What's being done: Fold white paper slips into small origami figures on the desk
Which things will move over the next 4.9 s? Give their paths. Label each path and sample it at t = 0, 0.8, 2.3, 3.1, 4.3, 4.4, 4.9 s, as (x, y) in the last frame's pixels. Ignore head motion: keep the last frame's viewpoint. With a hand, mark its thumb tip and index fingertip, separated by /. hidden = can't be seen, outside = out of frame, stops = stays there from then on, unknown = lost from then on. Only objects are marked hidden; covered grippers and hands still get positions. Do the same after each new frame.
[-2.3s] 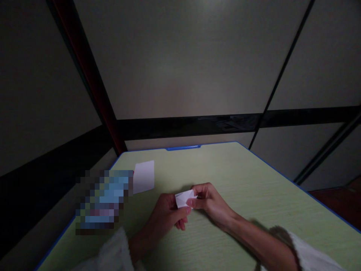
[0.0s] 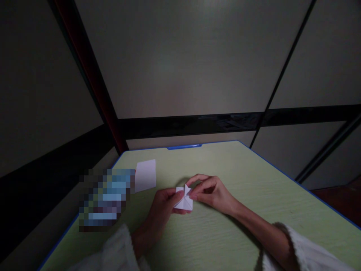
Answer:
left hand: (187, 192)/(190, 195) (188, 195)/(190, 197) (189, 199)/(193, 196) (188, 198)/(192, 198) (187, 192)/(187, 197) stops

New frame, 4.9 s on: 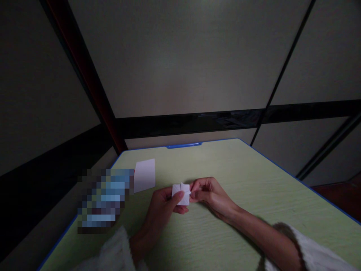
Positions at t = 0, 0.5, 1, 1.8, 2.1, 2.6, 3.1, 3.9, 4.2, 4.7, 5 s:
folded white origami paper: (181, 194) (180, 195) (180, 196) (185, 202) (186, 205) (189, 209) (191, 214) (185, 210) (188, 215) (182, 199) (182, 196)
left hand: (187, 193)/(188, 194) (185, 193)/(187, 194) (185, 192)/(187, 198) (190, 199)/(192, 206) (190, 202)/(193, 209) (195, 205)/(196, 213) (198, 213)/(198, 220) (195, 207)/(191, 216) (197, 212)/(191, 220) (185, 196)/(184, 200) (184, 195)/(180, 204)
right hand: (190, 197)/(193, 197) (188, 199)/(193, 200) (187, 196)/(190, 200) (189, 198)/(194, 202) (191, 203)/(193, 206) (187, 203)/(196, 211) (186, 204)/(197, 212) (190, 211)/(196, 213) (194, 214)/(200, 217) (189, 195)/(194, 197) (188, 199)/(191, 191)

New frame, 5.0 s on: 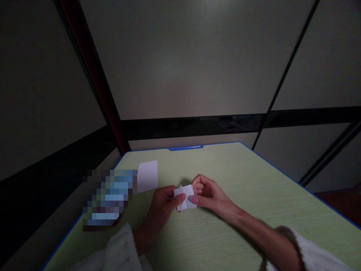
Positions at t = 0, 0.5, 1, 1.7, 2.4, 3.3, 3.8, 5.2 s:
left hand: (188, 196)/(183, 204) (186, 190)/(186, 195) (191, 201)/(193, 207) (191, 199)/(192, 207) (191, 196)/(191, 209) (191, 200)/(190, 211) (191, 199)/(188, 212) (197, 210)/(192, 212)
right hand: (191, 200)/(195, 192) (191, 198)/(196, 188) (194, 198)/(192, 195) (193, 201)/(191, 199) (190, 195)/(190, 195) (191, 195)/(193, 197) (192, 196)/(195, 197) (192, 195)/(199, 201)

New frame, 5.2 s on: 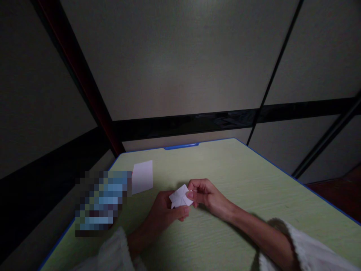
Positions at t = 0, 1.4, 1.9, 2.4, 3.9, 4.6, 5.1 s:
folded white origami paper: (182, 197) (183, 203) (187, 207) (186, 208) (176, 194) stops
left hand: (191, 208)/(186, 210) (191, 209)/(187, 215) (189, 204)/(190, 211) (187, 207)/(190, 214) (182, 190)/(183, 195) (184, 194)/(184, 199) (181, 193)/(182, 199)
right hand: (185, 194)/(192, 199) (185, 204)/(192, 208) (186, 202)/(193, 204) (187, 204)/(193, 205) (182, 203)/(186, 195) (184, 195)/(185, 196) (185, 195)/(183, 198)

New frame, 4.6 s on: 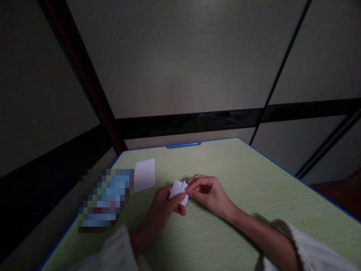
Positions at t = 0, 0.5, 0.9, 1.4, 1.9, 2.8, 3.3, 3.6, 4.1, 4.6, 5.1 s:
left hand: (187, 193)/(186, 198) (184, 192)/(185, 198) (184, 191)/(186, 196) (186, 194)/(189, 198) (186, 195)/(187, 198) (184, 189)/(186, 195) (183, 188)/(187, 192) (182, 187)/(184, 194) (183, 189)/(187, 192) stops

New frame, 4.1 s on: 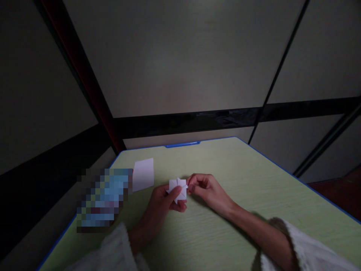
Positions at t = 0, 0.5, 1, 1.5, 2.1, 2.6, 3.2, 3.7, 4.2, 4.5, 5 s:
folded white origami paper: (178, 190) (178, 190) (178, 190) (178, 190) (176, 190) (180, 193) (183, 189) (183, 189) (181, 201) (181, 203) (183, 188)
left hand: (182, 188)/(185, 191) (183, 187)/(185, 192) (184, 187)/(185, 194) (184, 188)/(185, 195) (182, 187)/(183, 197) (186, 189)/(189, 198) (184, 188)/(185, 194) (183, 187)/(184, 194) (185, 193)/(180, 201) (185, 194)/(180, 201) (185, 190)/(184, 191)

